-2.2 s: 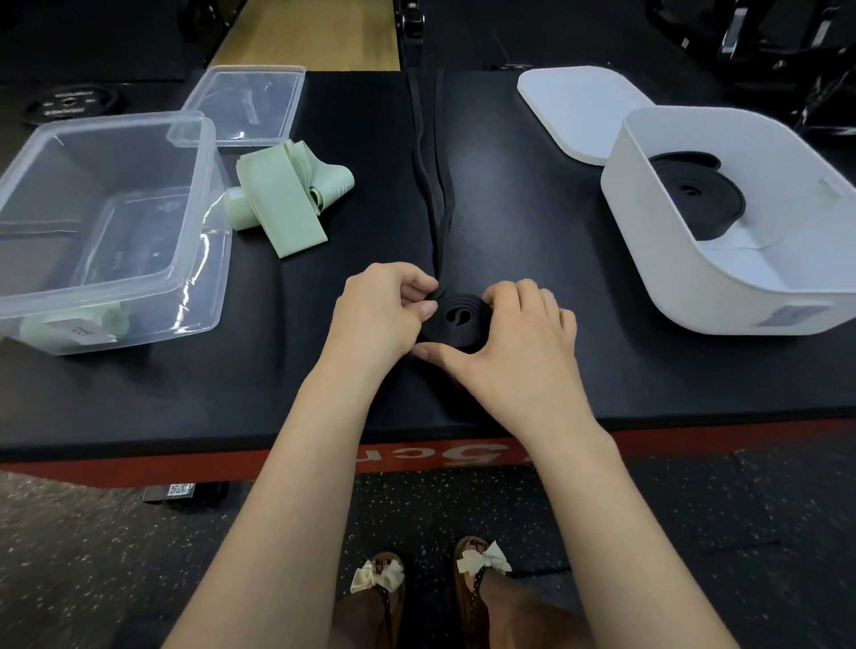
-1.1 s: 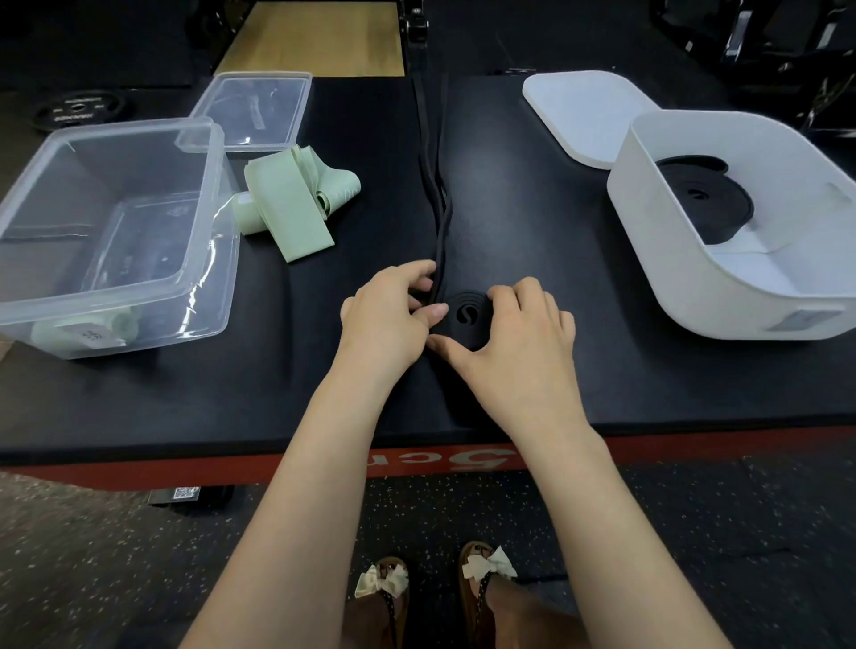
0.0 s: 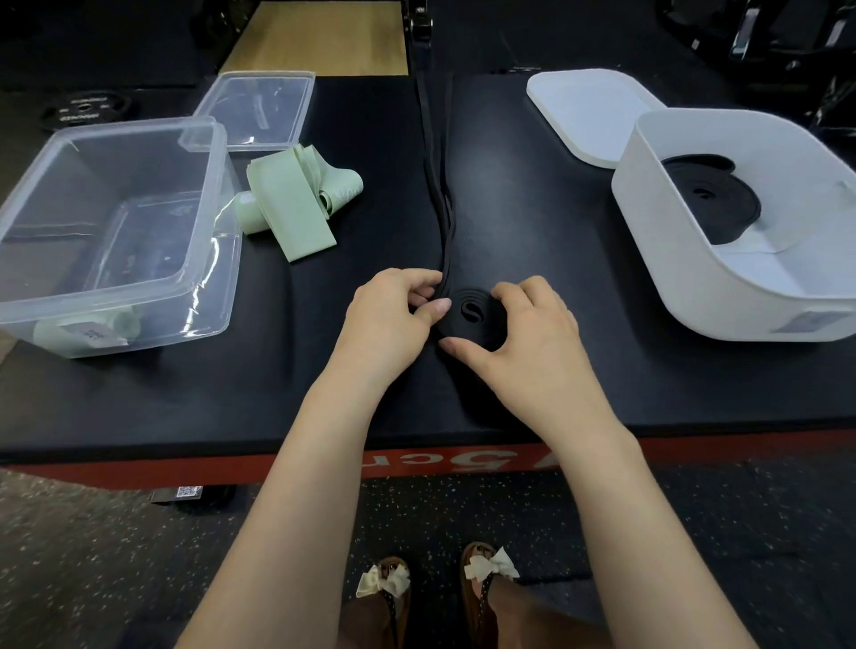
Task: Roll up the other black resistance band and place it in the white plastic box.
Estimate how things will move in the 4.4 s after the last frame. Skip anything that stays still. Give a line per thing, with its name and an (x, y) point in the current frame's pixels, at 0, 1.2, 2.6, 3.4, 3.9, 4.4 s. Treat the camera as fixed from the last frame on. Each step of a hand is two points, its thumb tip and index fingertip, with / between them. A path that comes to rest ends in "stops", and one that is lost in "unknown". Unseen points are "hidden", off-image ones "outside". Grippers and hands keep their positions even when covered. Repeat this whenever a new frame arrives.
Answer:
left hand: (446, 298)/(442, 264) (448, 301)/(436, 278) (456, 321)/(446, 276) (441, 292)/(430, 257) (443, 293)/(444, 285) (446, 297)/(443, 278)
right hand: (441, 333)/(484, 289) (447, 340)/(466, 277) (439, 351)/(471, 290) (443, 347)/(468, 279) (448, 353)/(463, 274) (448, 356)/(479, 264)

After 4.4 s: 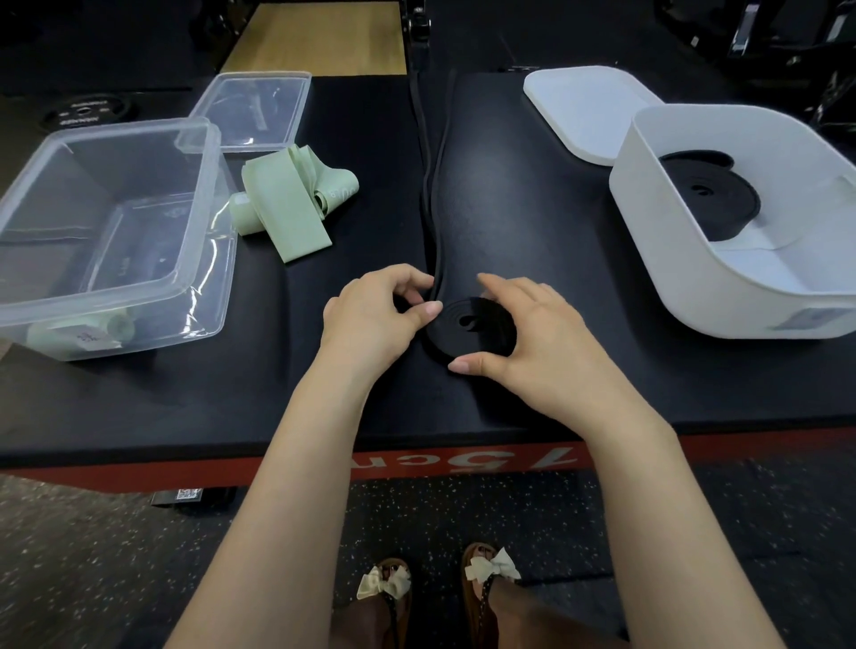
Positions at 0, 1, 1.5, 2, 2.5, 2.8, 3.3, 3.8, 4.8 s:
black resistance band: (468, 324) (464, 334) (466, 335) (464, 335) (466, 334) (472, 329) (465, 307) (459, 305) (452, 302)
left hand: (442, 296)/(439, 277) (435, 317)/(436, 292) (441, 291)/(434, 287) (445, 288)/(414, 252) (449, 321)/(461, 281) (445, 318)/(456, 279) (441, 302)/(430, 258) (429, 290)/(418, 271) (425, 289)/(416, 259)
right hand: (443, 355)/(474, 262) (449, 370)/(452, 282) (448, 370)/(452, 280) (449, 369)/(455, 279) (449, 371)/(455, 278) (459, 376)/(496, 291) (464, 341)/(493, 297) (432, 331)/(468, 271) (400, 337)/(473, 278)

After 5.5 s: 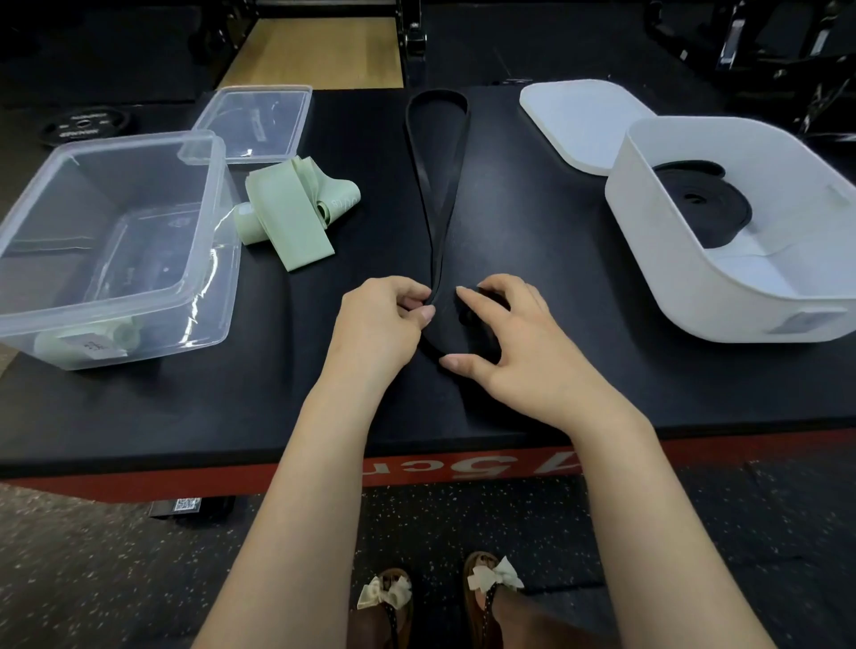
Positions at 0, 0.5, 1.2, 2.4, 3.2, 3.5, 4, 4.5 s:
right hand: (436, 353)/(454, 276) (421, 339)/(488, 297) (438, 363)/(472, 277) (437, 356)/(465, 277) (444, 365)/(445, 290) (446, 368)/(444, 293) (444, 368)/(443, 292) (447, 372)/(496, 293)

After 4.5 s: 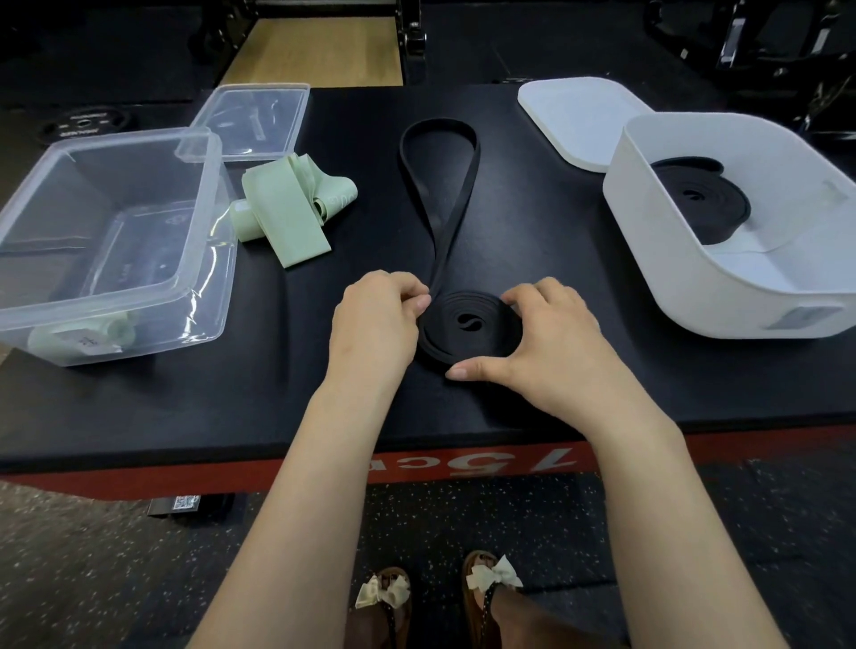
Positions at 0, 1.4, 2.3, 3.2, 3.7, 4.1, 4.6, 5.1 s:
black resistance band: (468, 324) (470, 317) (460, 321) (468, 334) (471, 323) (465, 319) (464, 317) (461, 308)
left hand: (419, 287)/(426, 286) (427, 292)/(422, 289) (431, 304)/(435, 263) (434, 287)/(438, 288) (429, 290)/(438, 273) (416, 289)/(431, 266) (414, 283)/(422, 262) (415, 285)/(422, 258)
right hand: (443, 368)/(493, 290) (435, 351)/(481, 274) (424, 348)/(465, 282) (437, 375)/(444, 293) (427, 358)/(488, 294) (442, 363)/(471, 270) (451, 366)/(459, 276) (419, 330)/(475, 273)

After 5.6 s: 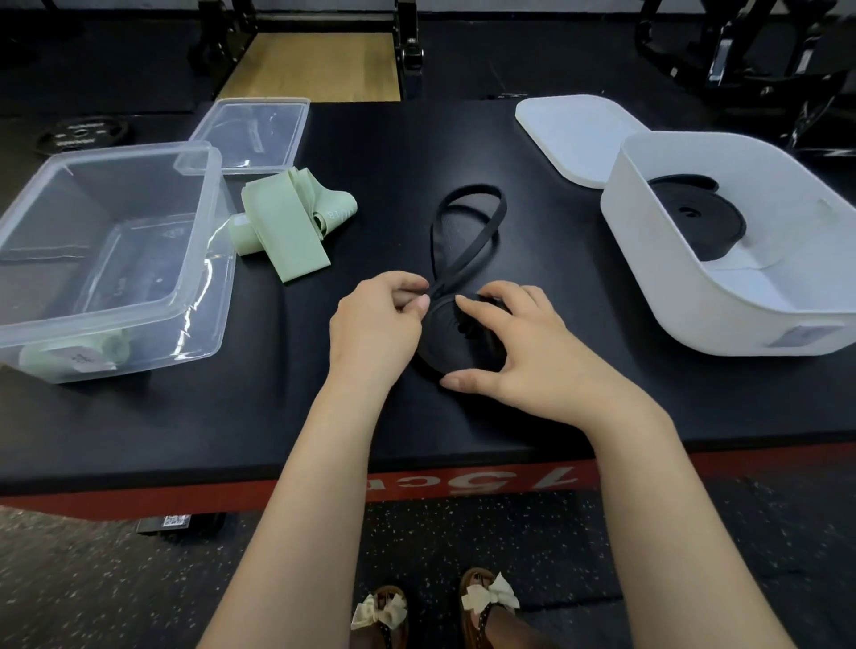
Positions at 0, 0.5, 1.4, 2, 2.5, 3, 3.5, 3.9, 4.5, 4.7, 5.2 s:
left hand: (423, 291)/(430, 276) (420, 296)/(423, 286) (413, 305)/(433, 270) (420, 327)/(444, 265) (497, 380)/(478, 275) (455, 317)/(442, 274) (456, 319)/(436, 280) (435, 305)/(444, 266) (434, 309)/(436, 266) (439, 308)/(438, 278) (438, 306)/(461, 273)
right hand: (435, 375)/(449, 285) (435, 376)/(449, 286) (446, 378)/(491, 295) (470, 373)/(477, 289) (476, 367)/(480, 290) (484, 370)/(488, 297) (423, 375)/(470, 289) (448, 385)/(454, 288) (434, 381)/(462, 291) (451, 389)/(454, 294) (442, 398)/(475, 263)

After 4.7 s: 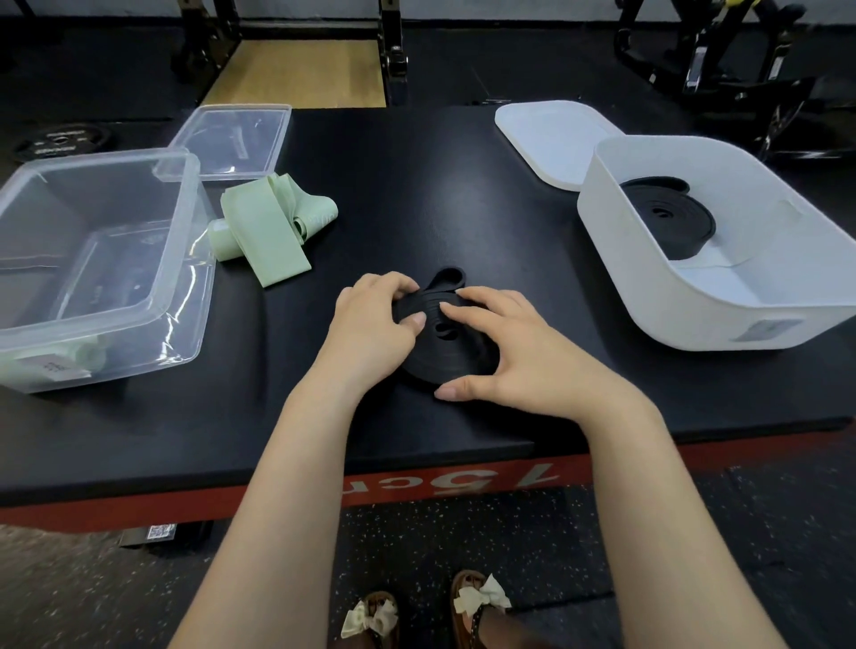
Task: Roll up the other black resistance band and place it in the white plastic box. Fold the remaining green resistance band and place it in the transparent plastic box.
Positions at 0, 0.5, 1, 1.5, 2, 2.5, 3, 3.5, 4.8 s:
black resistance band: (445, 333) (446, 336) (450, 341) (459, 340) (527, 267) (785, 170) (787, 240) (732, 270) (751, 259)
left hand: (419, 311)/(419, 281) (419, 308)/(441, 276) (422, 312)/(410, 295) (421, 323)/(432, 293) (468, 255)/(470, 218) (657, 195)/(649, 178) (684, 248)/(704, 238) (675, 258)/(679, 272) (329, 259)/(338, 230)
right hand: (431, 390)/(434, 296) (422, 399)/(454, 265) (417, 394)/(468, 278) (420, 387)/(479, 286) (469, 336)/(527, 237) (696, 260)/(712, 216) (727, 289)/(770, 285) (683, 323)/(703, 275) (448, 210)/(448, 187)

